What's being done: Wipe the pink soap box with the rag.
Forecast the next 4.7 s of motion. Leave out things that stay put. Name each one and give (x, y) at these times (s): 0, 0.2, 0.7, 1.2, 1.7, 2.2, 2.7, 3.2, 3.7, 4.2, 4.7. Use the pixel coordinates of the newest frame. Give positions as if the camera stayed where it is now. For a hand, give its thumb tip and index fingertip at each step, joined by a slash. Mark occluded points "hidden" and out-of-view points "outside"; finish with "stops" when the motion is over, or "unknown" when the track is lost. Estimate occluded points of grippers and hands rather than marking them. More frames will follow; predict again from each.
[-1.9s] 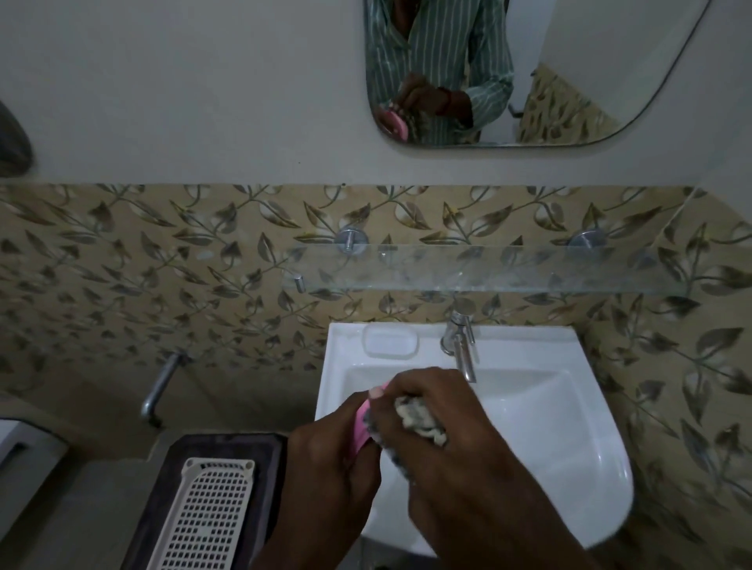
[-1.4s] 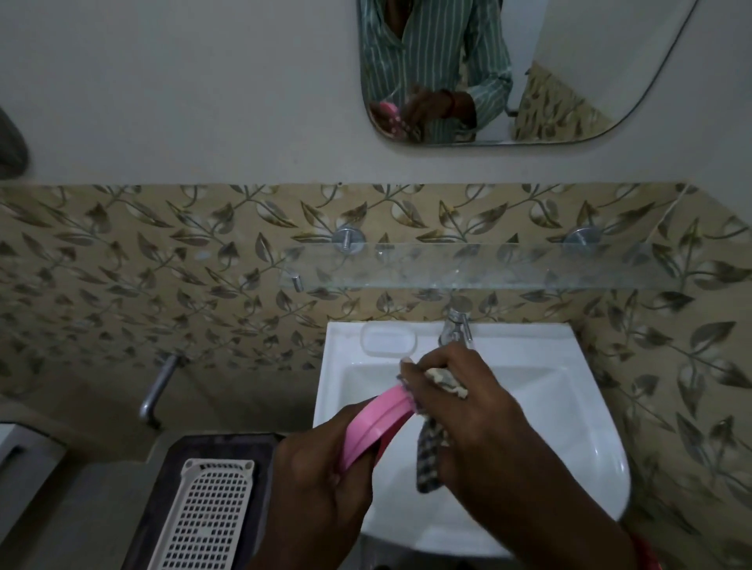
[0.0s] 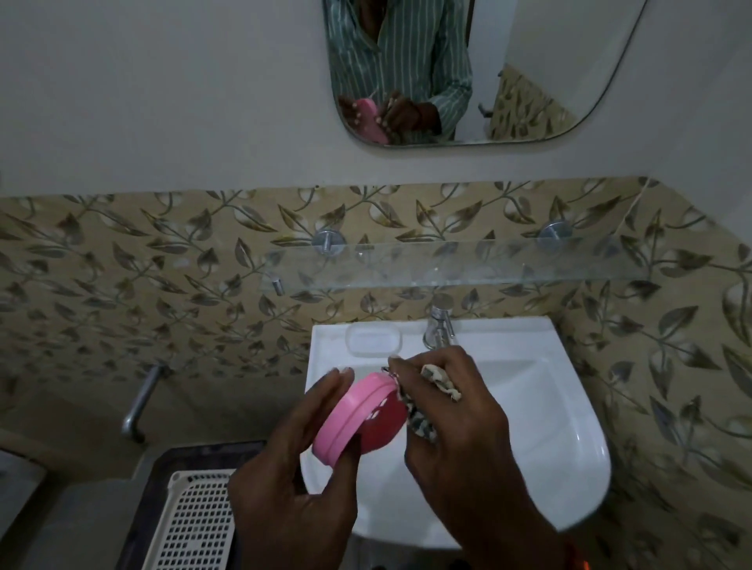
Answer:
pink soap box: (361, 417) (358, 426) (383, 403) (369, 433) (370, 455) (363, 461) (378, 453) (395, 431) (377, 433) (383, 426) (365, 416)
checkered rag: (425, 402) (416, 399) (401, 484) (435, 443) (432, 449) (423, 478) (444, 419) (432, 406) (439, 437) (436, 479) (458, 512)
left hand: (360, 437)/(348, 383) (375, 430)/(375, 386) (362, 428)/(380, 396) (379, 448)/(389, 415) (376, 458)/(408, 422) (377, 458)/(401, 410) (382, 455)/(392, 417) (413, 435)/(406, 385) (381, 437)/(398, 389) (377, 419)/(373, 379) (329, 359)/(341, 348)
right hand: (407, 419)/(393, 361) (403, 392)/(378, 357) (352, 466)/(343, 433) (443, 447)/(415, 396) (393, 469)/(372, 440) (439, 474)/(389, 422) (437, 429)/(405, 376) (434, 422)/(414, 364) (416, 447)/(398, 397) (427, 427)/(429, 384) (426, 506)/(424, 445)

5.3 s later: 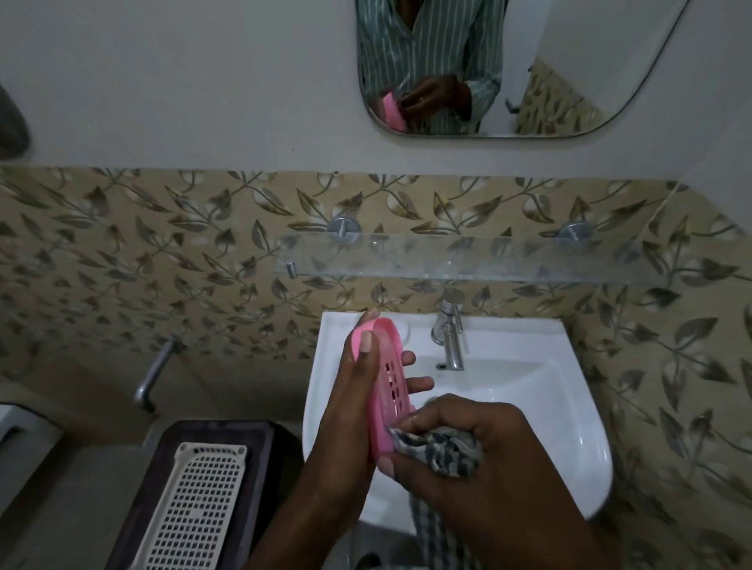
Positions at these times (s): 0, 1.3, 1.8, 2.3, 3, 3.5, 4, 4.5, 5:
pink soap box: (387, 385) (389, 402) (382, 395) (374, 338) (357, 365) (352, 401) (345, 389) (347, 369) (352, 360)
checkered rag: (441, 461) (414, 374) (396, 363) (365, 385) (346, 404) (375, 359) (372, 388) (359, 405) (358, 421)
left hand: (379, 342)/(407, 352) (367, 334)/(424, 349) (368, 326)/(422, 347) (349, 294)/(413, 331) (349, 324)/(411, 366) (350, 323)/(404, 356) (347, 314)/(402, 357) (339, 305)/(404, 355) (342, 300)/(401, 346)
right hand: (371, 474)/(393, 433) (400, 403)/(395, 327) (397, 410)/(383, 346) (400, 426)/(348, 390) (358, 454)/(331, 443) (396, 395)/(366, 379) (409, 428)/(356, 408) (374, 410)/(344, 380) (391, 433)/(340, 422)

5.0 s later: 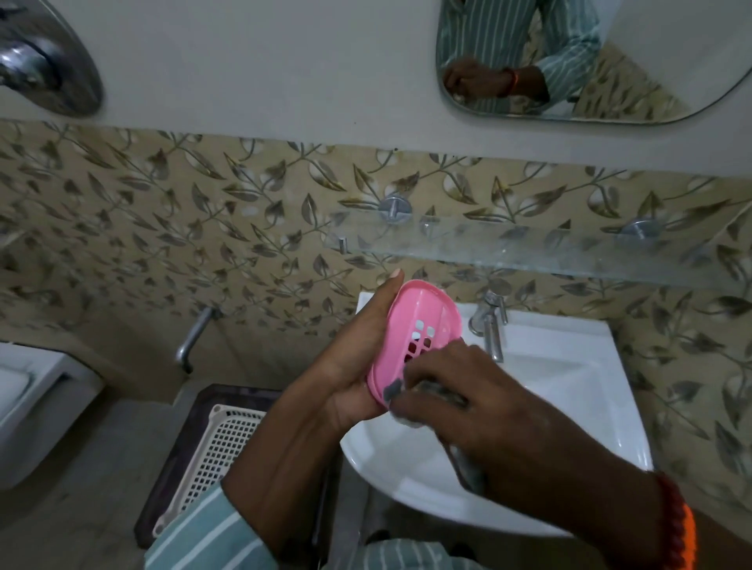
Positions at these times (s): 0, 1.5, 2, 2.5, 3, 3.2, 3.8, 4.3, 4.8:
pink soap box: (414, 337) (413, 381) (397, 396) (394, 401) (403, 394) (402, 384) (395, 369) (396, 353) (387, 347)
checkered rag: (421, 397) (450, 336) (433, 368) (426, 380) (442, 342) (444, 368) (448, 354) (445, 354) (443, 312)
left hand: (410, 276)/(463, 328) (404, 293)/(453, 330) (393, 305)/(442, 343) (391, 308)/(441, 342) (395, 304)/(441, 339) (382, 299)/(433, 332) (374, 289)/(432, 330) (383, 275)/(425, 319) (388, 265)/(413, 294)
right hand: (453, 412)/(403, 395) (440, 343)/(437, 324) (422, 382)/(418, 352) (420, 397)/(406, 373) (425, 342)/(436, 313) (427, 366)/(443, 344) (432, 355)/(432, 333) (429, 359)/(433, 344) (431, 299)/(441, 306)

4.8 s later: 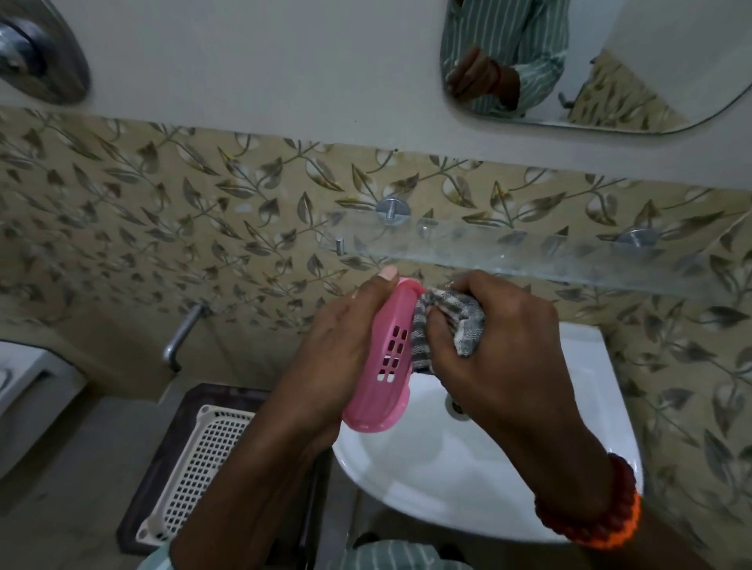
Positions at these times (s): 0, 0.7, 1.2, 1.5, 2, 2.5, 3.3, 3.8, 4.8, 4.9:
pink soap box: (388, 356) (385, 357) (398, 333) (405, 339) (392, 336) (412, 350) (391, 349) (415, 390) (436, 404) (420, 364)
checkered rag: (447, 322) (435, 376) (413, 436) (454, 421) (432, 434) (426, 456) (420, 438) (446, 334) (461, 343) (450, 389)
left hand: (391, 272)/(414, 301) (371, 282)/(408, 312) (359, 267)/(420, 300) (365, 260)/(423, 283) (358, 264)/(416, 289) (376, 281)/(429, 308) (356, 286)/(431, 322) (380, 313)/(446, 333) (420, 314)/(473, 331) (412, 304)/(467, 334)
right hand: (434, 308)/(444, 315) (411, 380)/(416, 359) (377, 416)/(370, 409) (428, 427)/(409, 388) (415, 452)/(387, 402) (408, 470)/(386, 419) (388, 438)/(385, 396) (431, 330)/(442, 308) (440, 341)/(449, 318) (420, 391)/(430, 354)

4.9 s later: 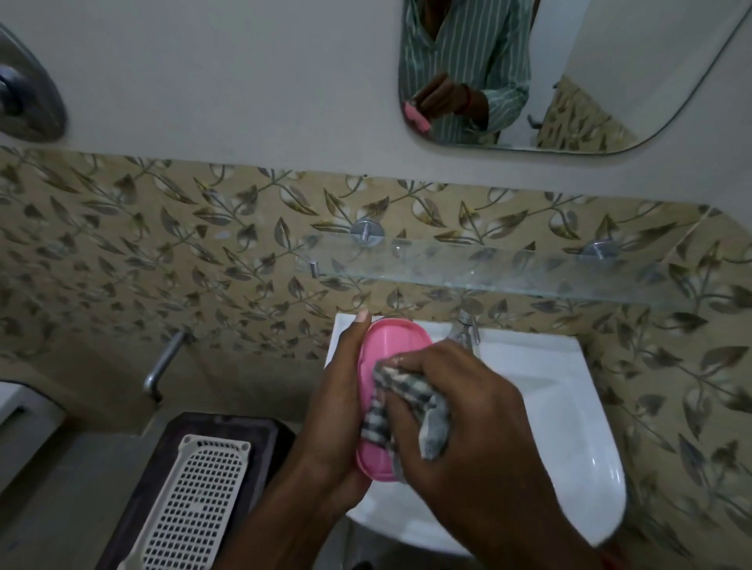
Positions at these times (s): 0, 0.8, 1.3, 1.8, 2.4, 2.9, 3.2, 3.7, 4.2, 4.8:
pink soap box: (383, 382) (384, 403) (392, 344) (383, 376) (378, 385) (376, 396) (383, 423) (370, 381) stops
checkered rag: (408, 405) (432, 369) (399, 410) (428, 472) (427, 519) (385, 391) (396, 389) (392, 420) (393, 440) (392, 420)
left hand: (371, 323)/(429, 350) (361, 327)/(413, 346) (373, 323)/(435, 373) (360, 313)/(390, 331) (304, 310)/(412, 333) (343, 307)/(416, 331) (345, 315)/(423, 342) (315, 312)/(397, 331) (328, 297)/(385, 320) (334, 299)/(404, 330)
right hand: (379, 408)/(387, 371) (418, 358)/(430, 355) (386, 392)/(387, 373) (366, 489)/(399, 436) (410, 464)/(398, 465) (366, 412)/(358, 355) (378, 407)/(373, 368) (367, 429)/(361, 392) (372, 461)/(360, 416) (374, 436)/(353, 397)

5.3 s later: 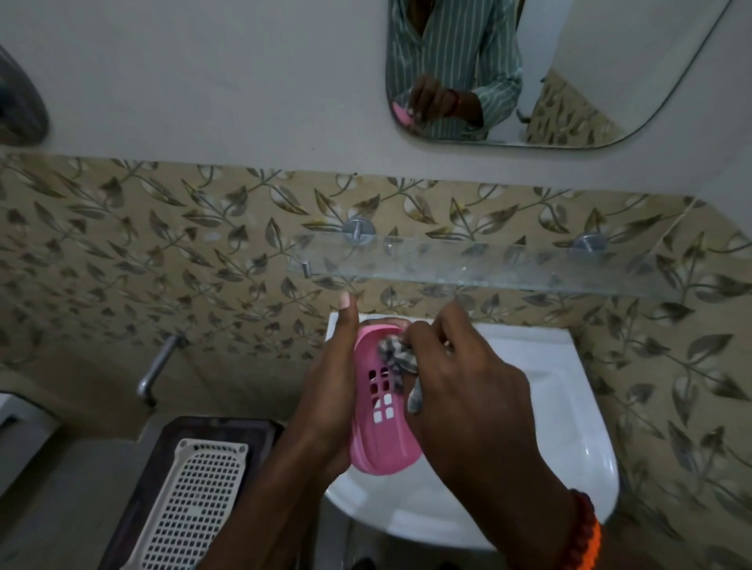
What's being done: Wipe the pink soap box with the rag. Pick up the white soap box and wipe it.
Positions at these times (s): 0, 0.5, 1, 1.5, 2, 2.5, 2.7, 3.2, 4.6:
pink soap box: (383, 401) (362, 376) (380, 418) (328, 404) (314, 413) (322, 383) (389, 374) hidden (414, 364)
checkered rag: (402, 362) (386, 477) (426, 520) (414, 434) (400, 371) (421, 410) (431, 437) (419, 403) (427, 420)
white soap box: (393, 330) (393, 330) (393, 330) (393, 330) (393, 330) (376, 372) (367, 418) (394, 441) (410, 431)
left hand: (345, 299)/(409, 328) (310, 306)/(385, 325) (337, 338)/(395, 357) (327, 417)/(348, 396) (317, 428)/(334, 412) (320, 353)/(336, 371) (370, 342)/(398, 372) (363, 382)/(395, 390) (399, 358)/(433, 391)
right hand: (394, 394)/(410, 353) (357, 439)/(356, 431) (386, 432)/(378, 448) (391, 377)/(400, 421) (406, 336)/(426, 346) (409, 367)/(424, 382) (401, 393)/(419, 407) (395, 393)/(417, 399) (421, 405)/(407, 386)

